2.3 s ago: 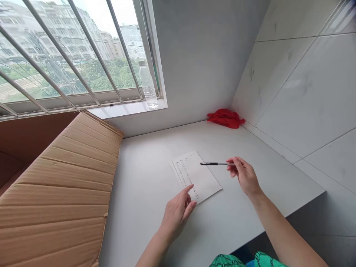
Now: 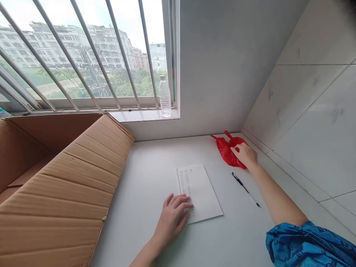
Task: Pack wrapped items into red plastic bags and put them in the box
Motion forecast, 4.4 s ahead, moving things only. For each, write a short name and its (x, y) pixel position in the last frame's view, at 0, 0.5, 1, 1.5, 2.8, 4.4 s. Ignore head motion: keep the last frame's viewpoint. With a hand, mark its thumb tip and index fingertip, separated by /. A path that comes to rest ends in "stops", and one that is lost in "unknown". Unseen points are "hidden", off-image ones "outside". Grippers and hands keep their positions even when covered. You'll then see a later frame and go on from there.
flat red plastic bag: (227, 153) (212, 159) (195, 197) (198, 204) (200, 208) (202, 214)
left hand: (185, 212)/(193, 208) (172, 203)/(176, 193) (192, 202)/(194, 201) (176, 199)/(178, 181) (175, 233)/(175, 234) (167, 232)/(167, 211)
right hand: (233, 148)/(235, 150) (220, 157)/(216, 155) (204, 196)/(204, 196) (217, 195)/(213, 183) (201, 222)/(199, 231) (228, 220)/(227, 225)

